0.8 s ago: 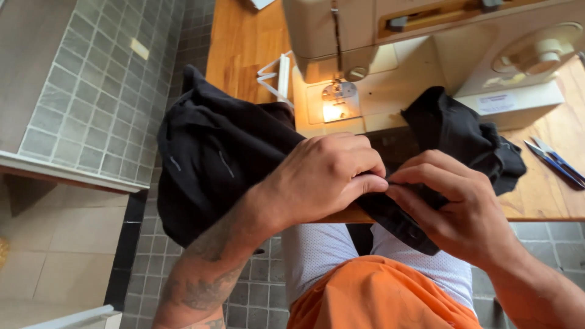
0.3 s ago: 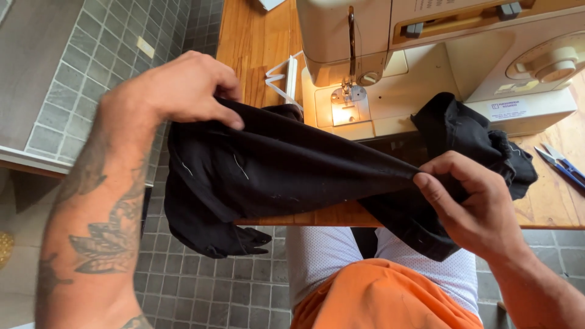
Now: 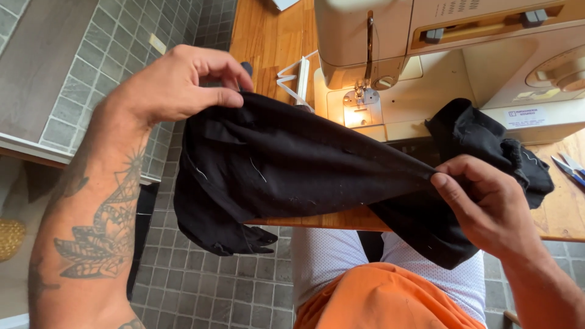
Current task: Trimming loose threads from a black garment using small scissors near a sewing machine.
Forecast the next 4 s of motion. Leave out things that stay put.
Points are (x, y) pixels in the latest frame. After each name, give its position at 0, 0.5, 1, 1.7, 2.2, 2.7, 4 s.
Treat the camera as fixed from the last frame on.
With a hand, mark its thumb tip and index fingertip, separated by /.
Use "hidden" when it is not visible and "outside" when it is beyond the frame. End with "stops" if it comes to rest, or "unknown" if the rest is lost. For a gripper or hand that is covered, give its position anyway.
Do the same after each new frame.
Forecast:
black garment with patterned trim: (306, 164) (309, 175) (276, 174) (279, 185) (292, 183) (316, 186) (340, 188)
left hand: (241, 102)/(250, 90) (208, 123)/(202, 99) (104, 71)/(120, 84) (218, 87)/(212, 89) (154, 122)/(149, 137) (174, 161)/(174, 174) (228, 287)/(231, 290)
right hand: (436, 179)/(438, 187) (447, 191)/(443, 198) (429, 237)/(419, 240) (418, 259)/(414, 266) (442, 183)/(441, 188) (465, 160)/(459, 165) (451, 106)/(454, 105)

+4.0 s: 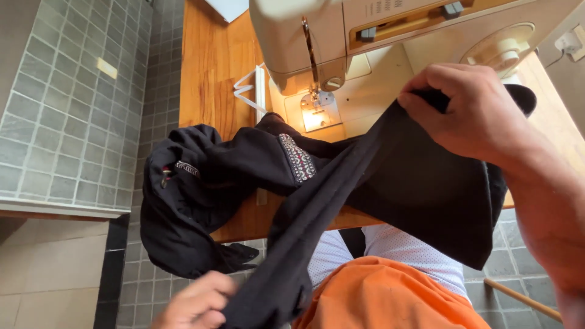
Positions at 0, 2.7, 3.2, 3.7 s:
black garment with patterned trim: (315, 192) (281, 209) (237, 246) (210, 225)
left hand: (215, 315)/(219, 316) (91, 182)/(94, 186) (5, 170)/(8, 171) (134, 112)/(134, 114)
right hand: (407, 97)/(410, 96) (486, 206)/(510, 238) unknown

